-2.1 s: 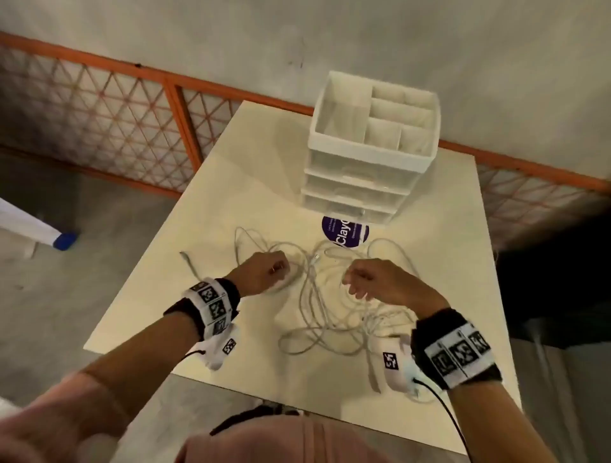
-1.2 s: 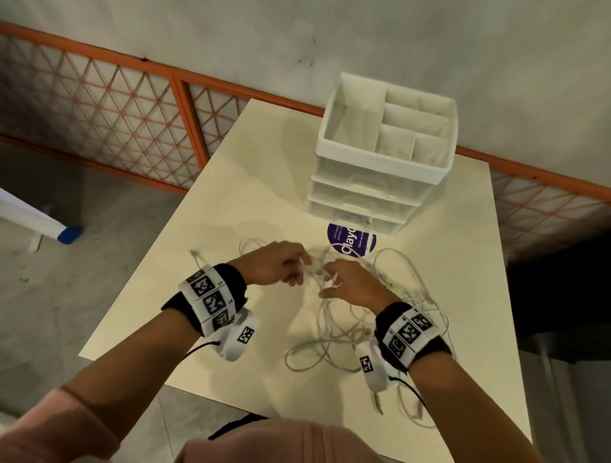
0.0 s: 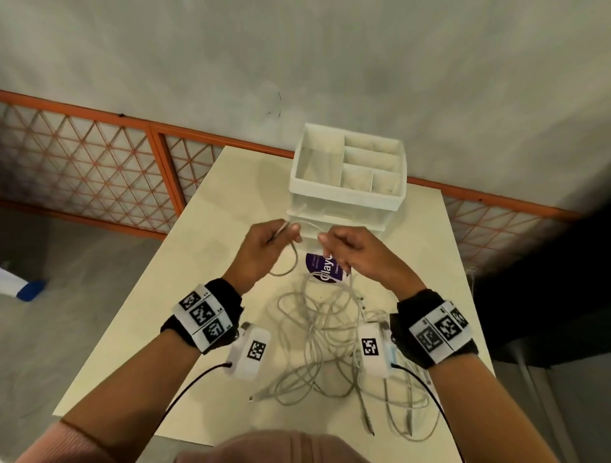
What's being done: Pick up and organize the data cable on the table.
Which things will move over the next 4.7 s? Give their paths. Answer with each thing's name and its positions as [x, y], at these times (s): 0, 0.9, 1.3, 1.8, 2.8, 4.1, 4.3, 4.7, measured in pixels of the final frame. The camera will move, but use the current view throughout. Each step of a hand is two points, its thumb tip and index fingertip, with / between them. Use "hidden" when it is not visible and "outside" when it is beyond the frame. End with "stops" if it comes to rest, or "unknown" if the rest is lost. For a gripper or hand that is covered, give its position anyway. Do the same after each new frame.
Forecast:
bunch of white data cables: [329, 334] [356, 355] [360, 354] [363, 336] [364, 320] [346, 339] [349, 337] [361, 331]
left hand: [297, 223]/[298, 242] [322, 224]/[312, 241] [259, 188]/[261, 208] [253, 245]/[251, 252] [251, 292]/[252, 299] [296, 280]/[287, 265] [296, 269]/[292, 281] [234, 261]/[217, 269]
right hand: [319, 234]/[326, 258] [342, 255]/[343, 260] [376, 286]/[374, 299] [388, 229]/[393, 239] [294, 380]/[291, 369] [326, 282]/[332, 289] [318, 258]/[327, 270] [376, 254]/[375, 267]

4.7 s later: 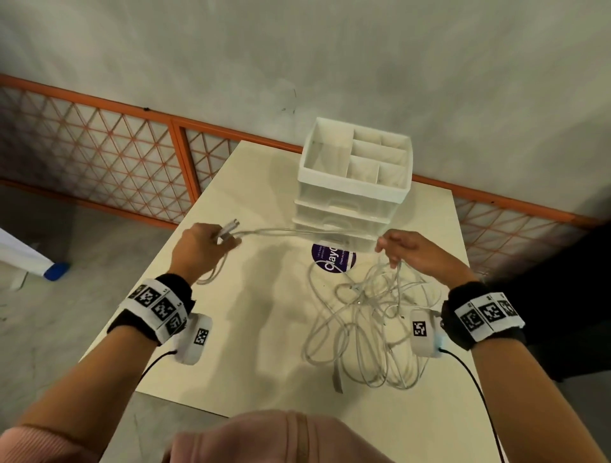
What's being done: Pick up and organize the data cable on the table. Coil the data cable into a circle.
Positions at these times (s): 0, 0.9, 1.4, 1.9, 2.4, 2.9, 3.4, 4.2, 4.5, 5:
bunch of white data cables: [358, 310] [353, 314] [339, 323] [335, 314] [339, 315] [334, 309] [314, 313] [312, 306] [314, 315] [315, 312]
left hand: [242, 241]/[226, 247] [222, 194]/[221, 213] [200, 227]/[196, 246] [229, 237]/[220, 255] [244, 243]/[215, 234] [319, 235]/[314, 241] [264, 222]/[273, 247] [273, 230]/[284, 253] [282, 229]/[300, 241] [300, 231]/[312, 249]
right hand: [377, 240]/[376, 253] [365, 261]/[366, 272] [318, 219]/[319, 218] [343, 258]/[343, 262] [363, 271]/[359, 271] [328, 210]/[332, 207] [284, 272]/[285, 260] [315, 247]/[329, 238] [297, 293]/[306, 284] [312, 220]/[310, 216]

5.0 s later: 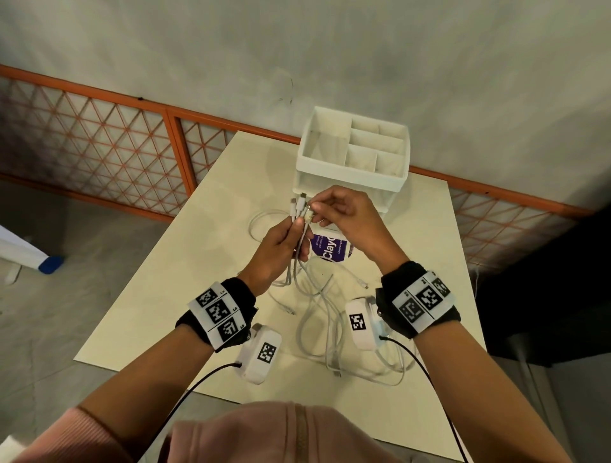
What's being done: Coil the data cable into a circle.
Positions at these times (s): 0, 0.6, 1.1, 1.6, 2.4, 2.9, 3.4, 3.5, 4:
bunch of white data cables: [315, 296] [313, 285] [312, 282] [311, 280] [311, 280] [315, 259] [318, 231] [314, 230] [324, 215]
left hand: [300, 217]/[312, 236] [304, 220]/[320, 231] [303, 215]/[315, 227] [304, 218]/[314, 230] [303, 195]/[310, 221] [297, 193]/[264, 196] [308, 227]/[285, 234] [321, 238]/[303, 243] [272, 176]/[271, 198]
right hand: [312, 206]/[310, 203] [309, 208]/[308, 197] [308, 205]/[303, 191] [315, 191]/[320, 187] [305, 195]/[323, 173] [322, 260]/[326, 260] [328, 226]/[342, 229] [327, 227]/[342, 229] [350, 253]/[362, 254]

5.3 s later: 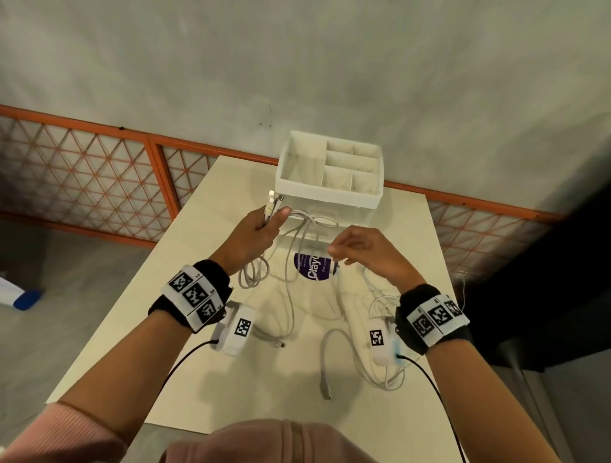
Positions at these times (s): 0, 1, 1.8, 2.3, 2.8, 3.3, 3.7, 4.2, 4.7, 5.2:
bunch of white data cables: [296, 258] [294, 251] [294, 233] [303, 250] [267, 257] [266, 247] [275, 243] [270, 245] [284, 262] [295, 265]
left hand: [290, 208]/[269, 227] [291, 192]/[277, 215] [238, 214]/[225, 212] [286, 219]/[280, 240] [265, 238]/[248, 243] [300, 261]/[286, 256] [308, 250]/[302, 246] [300, 234]/[304, 250] [252, 197]/[250, 218] [312, 242]/[305, 261]
right hand: [327, 251]/[331, 247] [325, 271]/[338, 234] [332, 221]/[331, 251] [310, 263]/[324, 259] [336, 314]/[332, 310] [332, 305]/[333, 301] [333, 248]/[334, 251] [308, 276]/[310, 279] [368, 273]/[377, 287] [344, 257]/[348, 266]

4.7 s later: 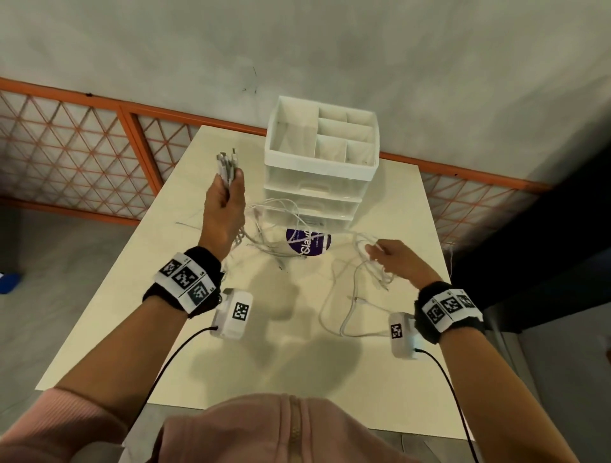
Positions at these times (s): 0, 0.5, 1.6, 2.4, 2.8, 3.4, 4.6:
bunch of white data cables: [277, 239] [290, 242] [290, 239] [266, 248] [281, 250] [289, 252] [283, 257]
left hand: [240, 170]/[239, 193] [306, 217]/[300, 238] [275, 193]/[273, 211] [270, 237]/[254, 244] [293, 232]/[278, 239] [305, 214]/[310, 245] [317, 218]/[308, 244]
right hand: [363, 248]/[372, 262] [340, 232]/[344, 242] [371, 258]/[374, 273] [348, 283]/[334, 272] [333, 243]/[335, 242] [306, 203]/[301, 190] [308, 204]/[306, 201]

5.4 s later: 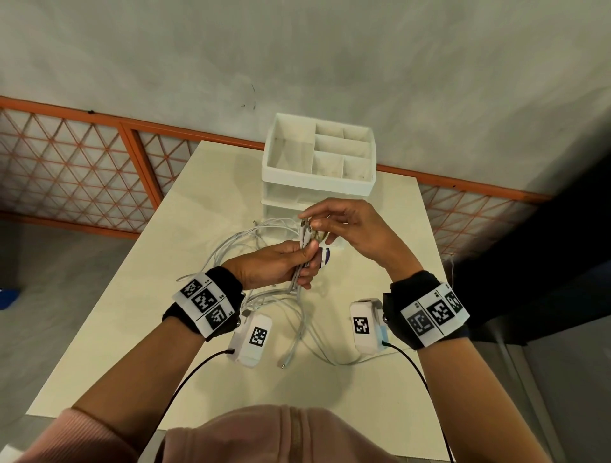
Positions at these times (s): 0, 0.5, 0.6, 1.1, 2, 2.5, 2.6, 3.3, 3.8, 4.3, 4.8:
bunch of white data cables: [286, 282] [285, 278] [293, 274] [294, 259] [302, 273] [310, 246] [309, 240] [304, 284] [307, 287] [301, 233] [306, 236]
left hand: [319, 243]/[313, 269] [311, 200]/[310, 231] [307, 189]/[305, 219] [277, 168]/[272, 199] [302, 285]/[282, 278] [294, 211]/[286, 220] [281, 195]/[276, 199] [276, 242]/[265, 233] [323, 260]/[316, 263] [289, 173]/[284, 181] [302, 192]/[297, 203]
right hand: [311, 222]/[301, 212] [298, 264]/[297, 232] [286, 279]/[284, 270] [285, 268]/[311, 279] [311, 264]/[337, 278] [336, 260]/[356, 275] [344, 250]/[363, 268] [350, 255]/[353, 260] [327, 264]/[328, 262] [359, 241]/[357, 232] [354, 232]/[346, 231]

